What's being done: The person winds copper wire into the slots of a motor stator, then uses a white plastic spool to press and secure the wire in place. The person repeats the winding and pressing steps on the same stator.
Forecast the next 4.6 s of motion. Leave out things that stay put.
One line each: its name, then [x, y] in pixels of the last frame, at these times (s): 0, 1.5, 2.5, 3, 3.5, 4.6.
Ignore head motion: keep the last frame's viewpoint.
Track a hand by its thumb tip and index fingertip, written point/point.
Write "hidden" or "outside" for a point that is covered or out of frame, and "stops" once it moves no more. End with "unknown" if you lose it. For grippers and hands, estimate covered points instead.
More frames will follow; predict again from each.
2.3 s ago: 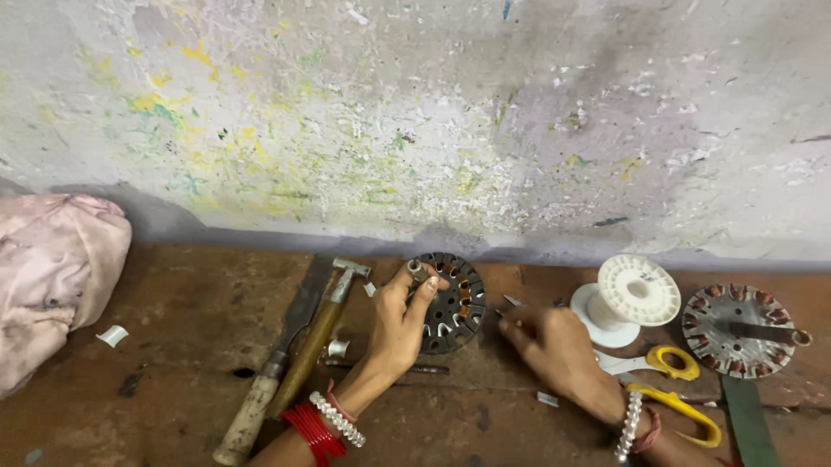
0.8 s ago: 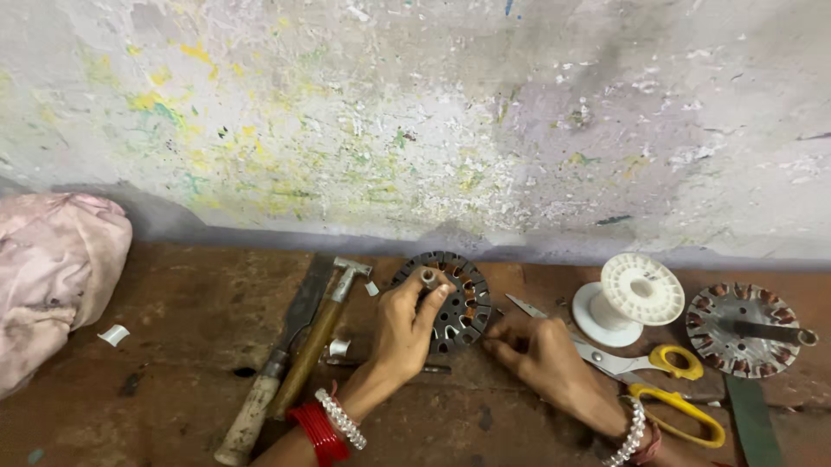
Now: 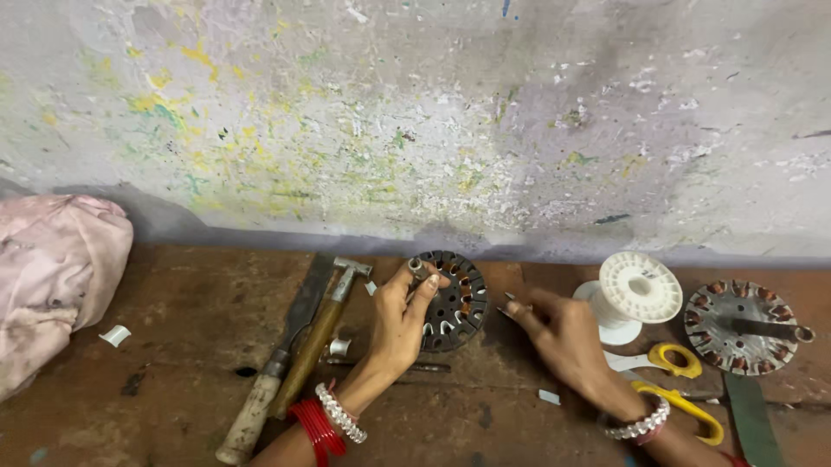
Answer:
white plastic spool: [627, 298] [627, 298] [627, 298] [612, 274] [598, 258] [618, 251]
left hand: [434, 277]/[441, 278] [436, 279]/[433, 275] [507, 374]/[507, 371] [482, 391]/[482, 385] [515, 376]/[504, 323] [592, 358]/[583, 369]
right hand: [516, 309]/[522, 308] [551, 299]/[531, 284] [587, 295]/[619, 236] [608, 284]/[625, 236] [605, 255]/[621, 225] [624, 251]/[644, 228]

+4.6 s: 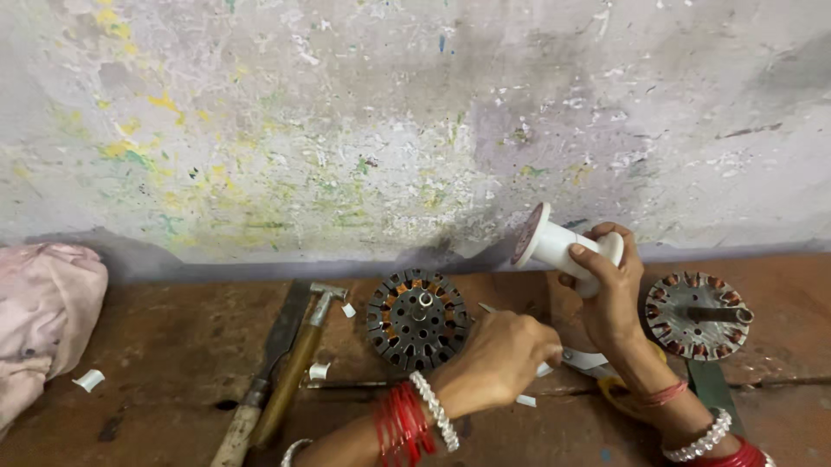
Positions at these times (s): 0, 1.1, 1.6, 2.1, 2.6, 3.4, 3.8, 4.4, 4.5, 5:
white plastic spool: [566, 248] [550, 274] [555, 263] [547, 283] [517, 269] [553, 243] [543, 262] [534, 260] stops
left hand: [556, 350]/[551, 361] [518, 311]/[533, 322] [537, 326]/[538, 333] [519, 296]/[530, 302] [512, 285]/[471, 222] [519, 290]/[520, 271] [530, 307]/[516, 310] [521, 320]/[510, 299] [533, 323]/[512, 285] [526, 301]/[522, 293]
right hand: [578, 250]/[595, 229] [565, 285]/[562, 245] [573, 270]/[571, 235] [580, 257]/[542, 258] [527, 290]/[547, 244] [608, 226]/[577, 236] [579, 245]/[566, 239] [568, 259]/[565, 238] [570, 258]/[564, 238] [563, 287]/[568, 239]

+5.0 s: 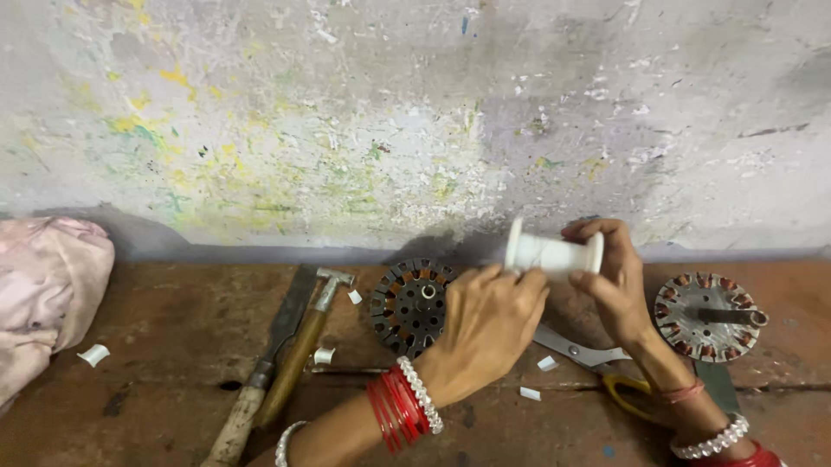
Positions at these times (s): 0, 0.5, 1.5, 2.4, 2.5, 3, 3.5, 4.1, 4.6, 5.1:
white plastic spool: [553, 254] [538, 293] [529, 316] [559, 262] [559, 257] [563, 252] [519, 254] [525, 261] stops
left hand: [537, 296]/[532, 287] [526, 276]/[521, 271] [512, 285]/[514, 279] [544, 295]/[520, 255] [536, 294]/[538, 271] [555, 315]/[553, 293] [517, 253]/[522, 275] [522, 264]/[520, 265] [518, 262]/[517, 281] [519, 264]/[524, 275]
right hand: [576, 282]/[582, 234] [565, 314]/[551, 262] [539, 335]/[527, 282] [600, 263]/[596, 244] [605, 254]/[599, 244] [610, 248]/[603, 242] [581, 245]/[556, 244] [569, 278]/[553, 265] [597, 240]/[591, 245] [620, 230]/[612, 229]

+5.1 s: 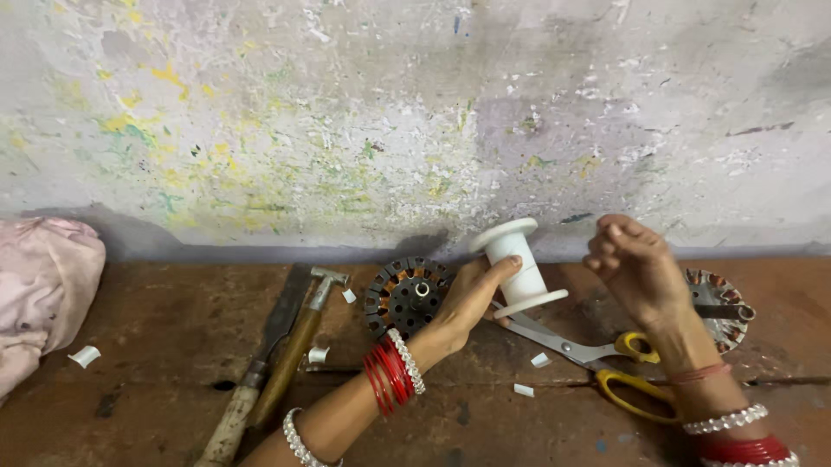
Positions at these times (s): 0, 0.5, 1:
white plastic spool: [517, 267] [510, 255] [554, 225]
left hand: [512, 264]/[517, 276] [503, 253]/[507, 257] [526, 277]/[535, 288]
right hand: [610, 230]/[602, 229] [534, 301]/[542, 231] [561, 257]/[583, 228]

